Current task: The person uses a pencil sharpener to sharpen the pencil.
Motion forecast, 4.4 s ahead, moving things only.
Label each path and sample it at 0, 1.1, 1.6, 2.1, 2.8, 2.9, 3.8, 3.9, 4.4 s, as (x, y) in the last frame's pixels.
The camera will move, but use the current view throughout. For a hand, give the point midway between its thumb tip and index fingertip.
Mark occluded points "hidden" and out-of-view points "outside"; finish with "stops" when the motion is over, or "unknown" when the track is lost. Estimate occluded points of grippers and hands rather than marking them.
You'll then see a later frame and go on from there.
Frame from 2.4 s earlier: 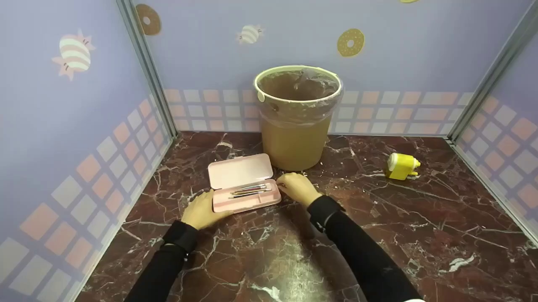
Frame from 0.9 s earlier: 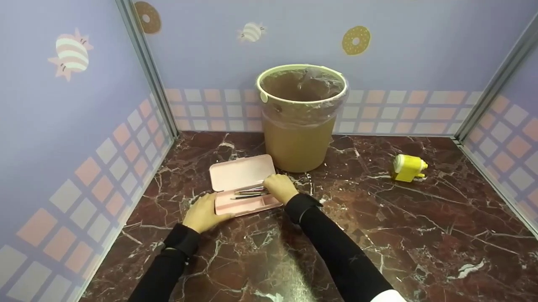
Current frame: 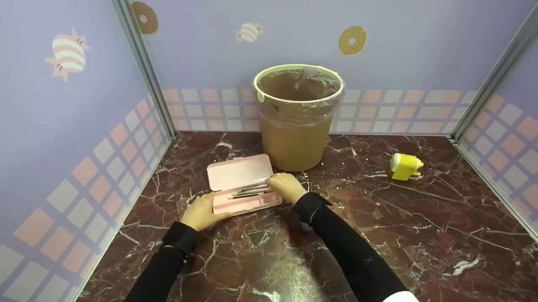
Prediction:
red pencil: (255, 187) (299, 186) (315, 192) (316, 195) (314, 200) (314, 200) (309, 196) (311, 196) (317, 202)
left hand: (223, 199) (224, 200) (223, 196) (277, 187) (308, 195) (308, 196) (300, 196) (295, 197) (303, 201)
right hand: (269, 183) (308, 191) (322, 198) (319, 201) (314, 204) (314, 205) (320, 200) (321, 198) (315, 202)

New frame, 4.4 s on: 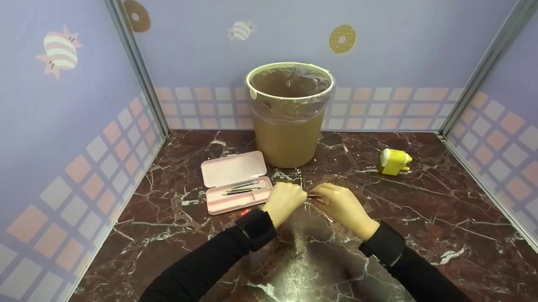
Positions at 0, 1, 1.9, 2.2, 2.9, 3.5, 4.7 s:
red pencil: (309, 195) (306, 197) (306, 201) (304, 201) (309, 203) (307, 202) (300, 201)
yellow hand-crank pencil sharpener: (394, 162) (394, 162) (394, 162) (394, 162) (395, 161) (393, 161) (356, 193)
right hand: (307, 195) (315, 196) (341, 184) (379, 169) (396, 155) (394, 156) (358, 187)

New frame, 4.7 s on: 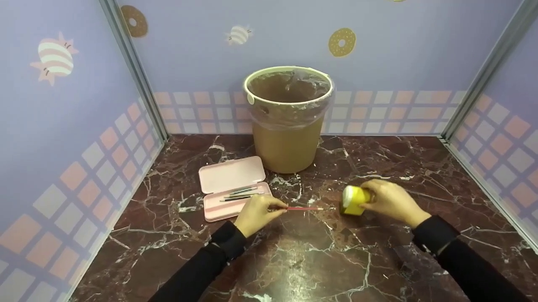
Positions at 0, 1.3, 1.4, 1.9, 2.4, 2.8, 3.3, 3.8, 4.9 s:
yellow hand-crank pencil sharpener: (356, 200) (332, 222) (330, 222) (329, 222) (328, 223) (326, 223) (320, 222) (319, 222) (313, 222)
left hand: (284, 205) (283, 212) (283, 212) (283, 213) (284, 214) (285, 213) (285, 213) (285, 213) (310, 221)
right hand: (358, 194) (332, 216) (330, 216) (328, 216) (327, 216) (325, 215) (318, 214) (318, 214) (311, 214)

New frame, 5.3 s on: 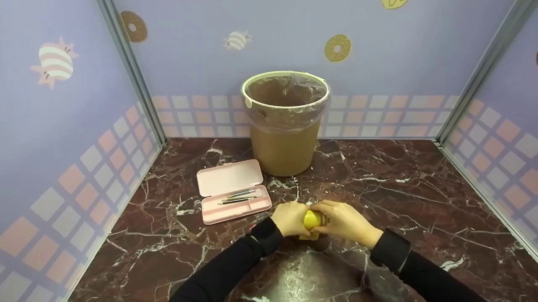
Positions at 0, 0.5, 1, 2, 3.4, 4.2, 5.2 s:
right hand: (310, 216) (326, 225) (324, 229) (328, 235) (328, 208) (326, 204) (328, 223)

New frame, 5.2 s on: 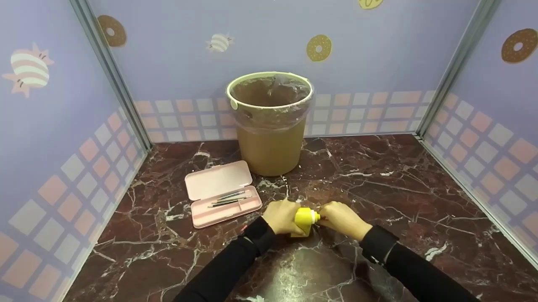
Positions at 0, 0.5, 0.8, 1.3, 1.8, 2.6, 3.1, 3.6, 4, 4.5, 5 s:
right hand: (317, 219) (314, 227) (314, 229) (318, 233) (320, 218) (313, 198) (313, 207) (317, 222) (314, 229) (318, 233) (321, 235)

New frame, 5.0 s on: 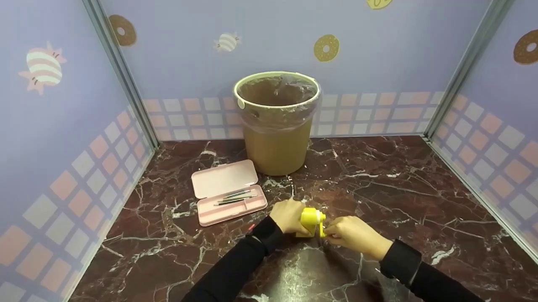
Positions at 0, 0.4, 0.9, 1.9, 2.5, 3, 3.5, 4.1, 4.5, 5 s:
right hand: (326, 235) (325, 230) (325, 224) (321, 199) (320, 204) (321, 211) (321, 226) (323, 233) (326, 234) (327, 234)

